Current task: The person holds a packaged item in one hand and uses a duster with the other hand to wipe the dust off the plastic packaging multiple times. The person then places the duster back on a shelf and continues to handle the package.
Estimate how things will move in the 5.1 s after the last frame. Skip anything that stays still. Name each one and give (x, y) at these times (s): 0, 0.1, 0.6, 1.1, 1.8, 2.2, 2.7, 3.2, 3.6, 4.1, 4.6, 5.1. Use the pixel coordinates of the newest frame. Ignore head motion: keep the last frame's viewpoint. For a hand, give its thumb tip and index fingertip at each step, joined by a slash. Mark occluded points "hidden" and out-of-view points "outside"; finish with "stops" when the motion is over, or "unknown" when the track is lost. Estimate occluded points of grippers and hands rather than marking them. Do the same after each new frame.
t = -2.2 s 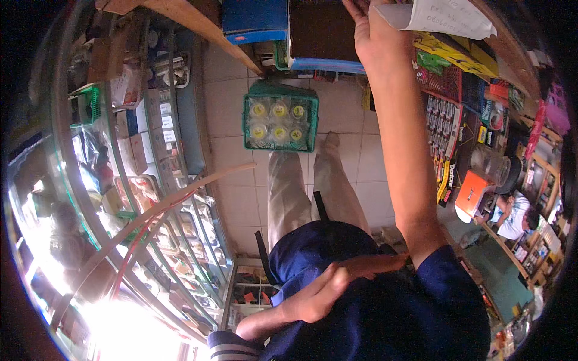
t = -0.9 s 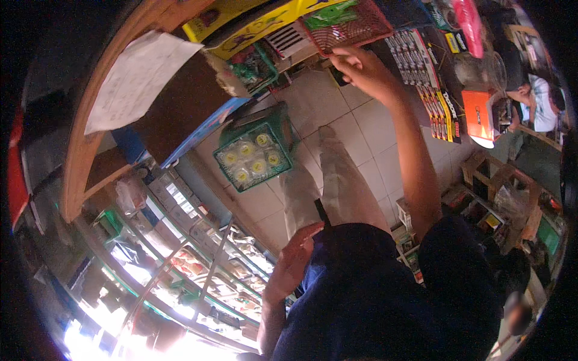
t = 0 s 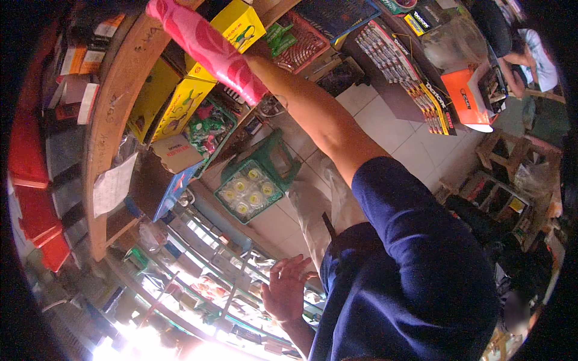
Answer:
clear packet of white faucet with green header: (279, 38) (279, 38) (274, 38) (282, 37) (293, 60) (318, 114) (322, 222) (343, 277) (351, 279) (351, 275) (355, 265) (352, 266)
left hand: (260, 284)/(283, 260) (257, 283)/(279, 260) (247, 269)/(270, 251) (257, 240)/(280, 222) (265, 127)/(280, 118) (276, 104)/(287, 91) (281, 198)/(267, 182) (297, 257)/(305, 226) (298, 258)/(309, 230) (311, 237)/(303, 219) (311, 237)/(308, 232) (317, 238)/(324, 213)
right hand: (241, 35)/(252, 33) (252, 37)/(263, 38) (251, 41)/(252, 40) (284, 42)/(287, 44) (309, 79)/(309, 76) (338, 141)/(336, 133) (367, 185)/(342, 133) (356, 222)/(341, 214) (360, 224)/(347, 210) (356, 234)/(347, 200) (358, 222)/(357, 210) (347, 231)/(340, 214)

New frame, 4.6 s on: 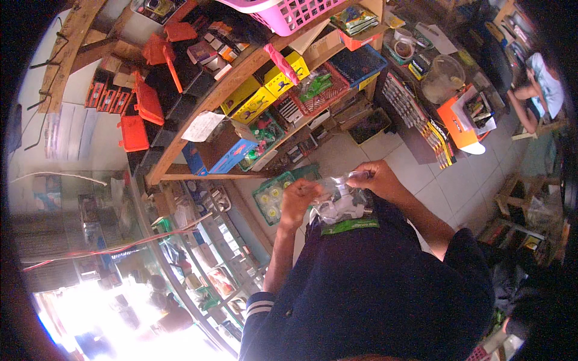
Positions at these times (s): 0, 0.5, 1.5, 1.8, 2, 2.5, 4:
clear packet of white faucet with green header: (343, 204) (341, 206) (332, 200) (331, 201) (333, 199) (337, 200) (343, 200)
left hand: (318, 192)/(317, 189) (321, 192)/(330, 182) (308, 179)/(314, 178) (315, 184)/(314, 186) (316, 185)/(317, 186) (321, 189)/(323, 181) (315, 203)/(309, 189)
right hand: (350, 183)/(352, 179) (342, 188)/(340, 180) (353, 202)/(356, 198) (349, 197)/(353, 195) (350, 195)/(355, 193) (347, 194)/(348, 191) (342, 168)/(345, 174)

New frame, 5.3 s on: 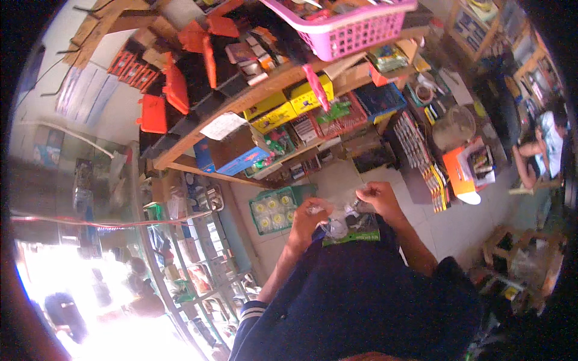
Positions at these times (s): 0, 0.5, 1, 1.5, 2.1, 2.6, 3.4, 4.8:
clear packet of white faucet with green header: (349, 219) (334, 209) (304, 183) (276, 232) (258, 202) (287, 193) (235, 205) (216, 161)
black feather duster with pink handle: (297, 51) (297, 51) (297, 51) (297, 51) (297, 51) (297, 51) (295, 51) (281, 151)
left hand: (328, 210)/(325, 205) (311, 202)/(311, 188) (295, 228)/(316, 227) (253, 242)/(266, 224) (259, 215)/(246, 207) (288, 219)/(281, 199) (242, 224)/(239, 204) (212, 179)/(224, 161)
right hand: (358, 193)/(364, 199) (343, 195)/(341, 189) (323, 174)/(320, 165) (318, 249)/(299, 254) (298, 215)/(289, 218) (304, 224)/(315, 204) (323, 112)/(333, 96) (337, 206)/(335, 205)

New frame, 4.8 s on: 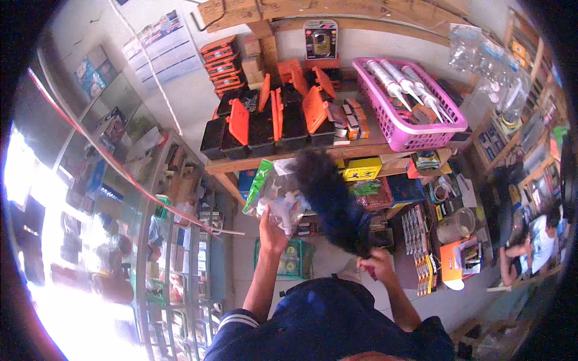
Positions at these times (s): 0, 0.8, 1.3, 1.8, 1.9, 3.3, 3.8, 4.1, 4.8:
clear packet of white faucet with green header: (275, 192) (258, 198) (266, 196) (270, 198) (269, 203) (315, 288) (299, 253) (268, 218) (250, 208)
black feather duster with pink handle: (334, 206) (311, 228) (327, 225) (311, 245) (319, 235) (277, 220) (346, 234) (293, 277) (304, 267)
left hand: (267, 206)/(280, 195) (249, 211)/(263, 201) (260, 211)/(270, 199) (262, 217)/(275, 207) (262, 217)/(274, 208) (316, 295)/(322, 286) (283, 261)/(294, 254) (247, 233)/(267, 220) (238, 224)/(253, 207)
right hand: (363, 262)/(359, 261) (351, 263)/(351, 266) (365, 258)/(363, 259) (357, 267)/(354, 263) (362, 264)/(359, 260) (308, 267)/(313, 260) (361, 278)/(359, 288) (343, 298)/(342, 298) (354, 288)/(354, 290)

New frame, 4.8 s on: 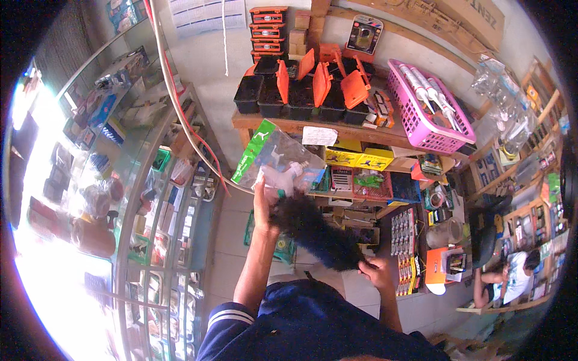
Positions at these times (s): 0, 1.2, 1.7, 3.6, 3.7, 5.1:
clear packet of white faucet with green header: (278, 164) (280, 187) (276, 187) (267, 217) (267, 211) (247, 205)
black feather duster with pink handle: (319, 235) (304, 250) (319, 219) (303, 222) (307, 216) (296, 229)
left hand: (263, 178)/(280, 165) (257, 201)/(285, 189) (265, 204)/(279, 192) (291, 235)/(279, 210) (289, 233)/(279, 209) (240, 224)/(259, 210)
right hand: (358, 266)/(357, 269) (350, 268)/(350, 271) (353, 260)/(350, 261) (346, 258)/(348, 257) (345, 256)/(347, 257) (342, 259)/(343, 262)

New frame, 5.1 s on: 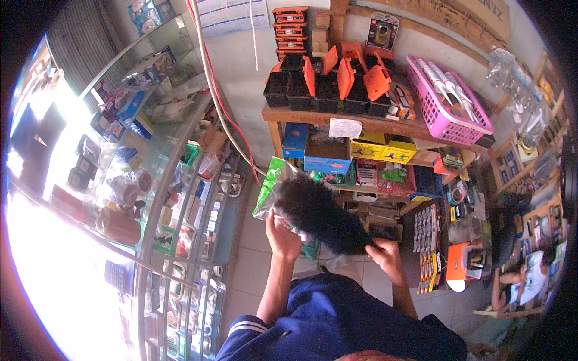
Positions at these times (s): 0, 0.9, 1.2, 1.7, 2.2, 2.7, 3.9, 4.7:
clear packet of white faucet with green header: (278, 191) (350, 259) (344, 255) (316, 239) (321, 256) (328, 255) (313, 201) (329, 217)
black feather duster with pink handle: (324, 217) (315, 206) (321, 178) (337, 196) (327, 226) (320, 229) (380, 190) (370, 180)
left hand: (271, 209)/(289, 197) (340, 274)/(347, 257) (340, 266)/(344, 251) (302, 242)/(310, 226) (308, 252)/(313, 243) (312, 246)/(316, 235) (307, 222)/(298, 199) (329, 245)/(321, 210)
right hand: (368, 247)/(368, 250) (353, 240)/(354, 213) (352, 227)/(359, 208) (382, 230)/(377, 221) (376, 235)/(379, 237) (368, 239)/(370, 236) (383, 236)/(386, 238) (360, 232)/(365, 224)

